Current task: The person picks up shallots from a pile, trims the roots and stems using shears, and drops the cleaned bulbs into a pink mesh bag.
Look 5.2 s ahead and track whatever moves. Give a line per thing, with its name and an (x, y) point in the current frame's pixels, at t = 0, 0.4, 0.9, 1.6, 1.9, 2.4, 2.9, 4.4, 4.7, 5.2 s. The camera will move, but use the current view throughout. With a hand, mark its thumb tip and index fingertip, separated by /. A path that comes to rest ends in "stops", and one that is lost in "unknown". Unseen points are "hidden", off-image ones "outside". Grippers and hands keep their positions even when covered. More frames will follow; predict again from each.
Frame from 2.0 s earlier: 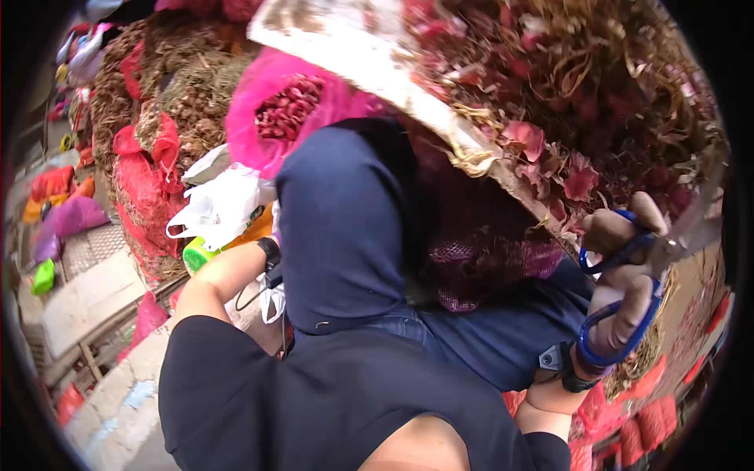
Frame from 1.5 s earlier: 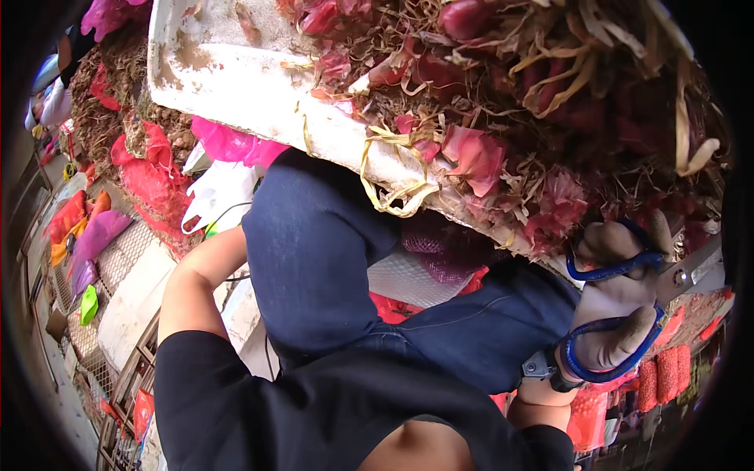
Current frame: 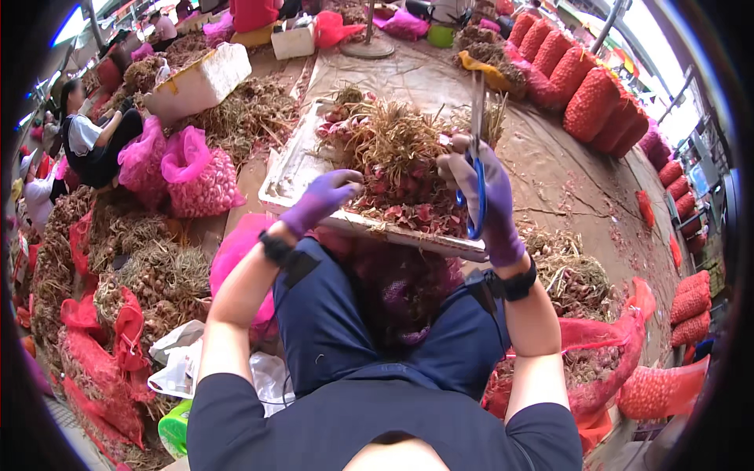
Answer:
blue-handled shears: (476, 147) (462, 175) (424, 178) (376, 144) (379, 152) (407, 138) (410, 144) (413, 202) (409, 189) (496, 163)
large shallot bunch with dry stalks: (397, 151) (398, 146) (409, 147) (402, 135) (410, 135) (394, 138) (400, 150) (415, 141) stops
small cluster of shallots: hidden hidden hidden hidden hidden hidden hidden (360, 165) (355, 175) (403, 165)
left hand: (355, 188)/(355, 181) (368, 175)/(371, 166) (389, 179)/(383, 164) (391, 179)/(397, 168) (370, 158)/(378, 160) (373, 162)/(380, 166) (347, 174)/(356, 167) (368, 161)/(370, 163) (355, 171)/(359, 166) (390, 155)/(400, 152)
right hand: (454, 162)/(457, 147) (447, 175)/(445, 168) (408, 175)/(412, 165) (378, 160)/(383, 147) (380, 162)/(389, 148) (418, 139)/(418, 137) (403, 151)/(411, 151) (413, 179)/(385, 200) (404, 182)/(398, 201) (481, 150)/(490, 147)

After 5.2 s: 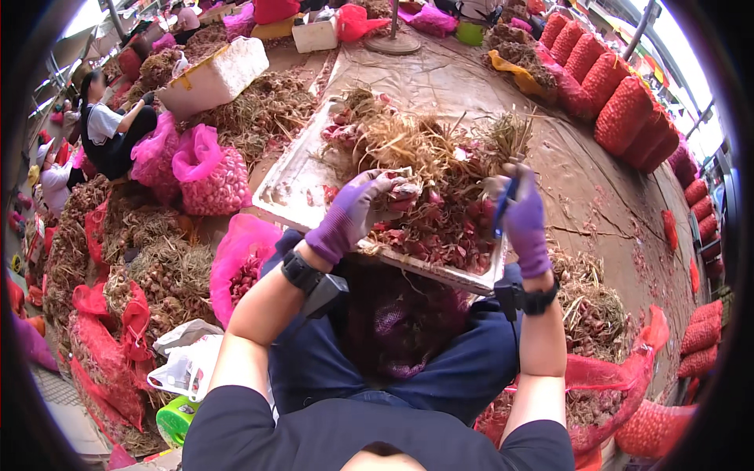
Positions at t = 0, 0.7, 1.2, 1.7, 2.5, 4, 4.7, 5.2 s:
blue-handled shears: (509, 191) (491, 142) (480, 158) (519, 246) (420, 193) (449, 193) (436, 197) (437, 198)
large shallot bunch with dry stalks: (418, 159) (452, 183) (423, 157) stops
small cluster of shallots: (401, 188) (336, 207) (340, 225) (340, 228) (406, 199) (415, 195) (415, 207) (416, 221)
left hand: (386, 178)/(399, 174) (337, 196)/(337, 198) (341, 216)/(337, 220) (347, 222)/(341, 222) (409, 197)/(416, 188) (403, 192)/(411, 181) (409, 204)/(414, 195) (410, 203)/(410, 190)
right hand: (491, 176)/(504, 171) (477, 151)/(492, 140) (462, 171)/(479, 159) (511, 242)/(517, 247) (412, 205)/(416, 186) (427, 201)/(437, 183) (419, 209)/(432, 190) (421, 216)/(430, 196)

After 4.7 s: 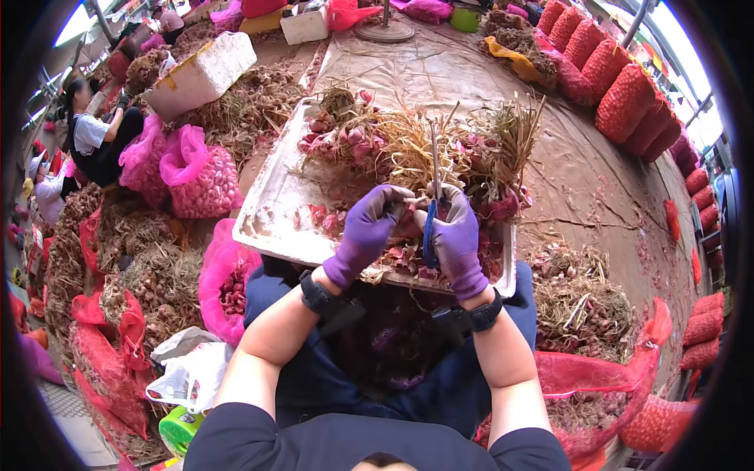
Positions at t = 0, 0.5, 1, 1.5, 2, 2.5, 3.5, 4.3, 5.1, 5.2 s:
blue-handled shears: (435, 198) (436, 198) (443, 202) (437, 205) (446, 202) (460, 194) (468, 193) (447, 197) (394, 234) (395, 234)
small cluster of shallots: (411, 210) (412, 224) (406, 225) (415, 217) (423, 217) (418, 224) (423, 208) (394, 214) (349, 171) (349, 171)
left hand: (404, 206)/(410, 196) (405, 204)/(405, 189) (403, 198)/(409, 187) (401, 197)/(404, 175) (416, 227)/(418, 186) (402, 213)/(426, 201) (420, 212)/(427, 199) (380, 183)/(392, 195) (331, 160)/(353, 171) (331, 160)/(353, 171)
right hand: (416, 212)/(430, 189) (418, 219)/(428, 196) (427, 216)/(430, 193) (413, 217)/(426, 196) (430, 216)/(438, 188) (442, 214)/(440, 192) (433, 205)/(450, 183) (420, 212)/(428, 194) (379, 257)/(397, 240) (379, 257)/(397, 242)

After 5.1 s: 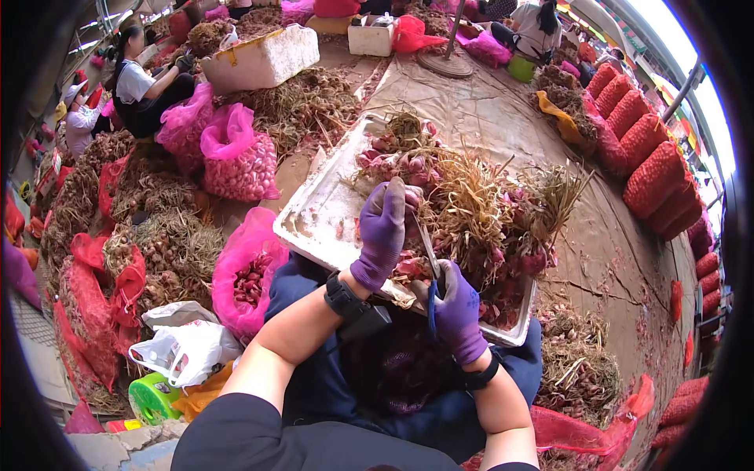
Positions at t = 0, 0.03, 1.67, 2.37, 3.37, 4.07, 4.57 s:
blue-handled shears: (434, 266) (434, 266) (472, 243) (481, 257) (441, 260) (438, 276) (432, 281)
small cluster of shallots: (409, 198) (409, 198) (441, 242) (415, 232) (411, 223) (410, 198) (413, 206)
left hand: (395, 183)/(412, 198) (396, 183)/(412, 198) (439, 218)/(441, 236) (419, 199)/(436, 205) (404, 193)/(421, 205) (403, 176)/(418, 189) (413, 186)/(423, 199)
right hand: (415, 284)/(434, 272) (415, 284)/(433, 273) (442, 243)/(458, 233) (446, 260)/(465, 245) (428, 271)/(448, 260) (449, 289)/(424, 286) (454, 283)/(422, 305)

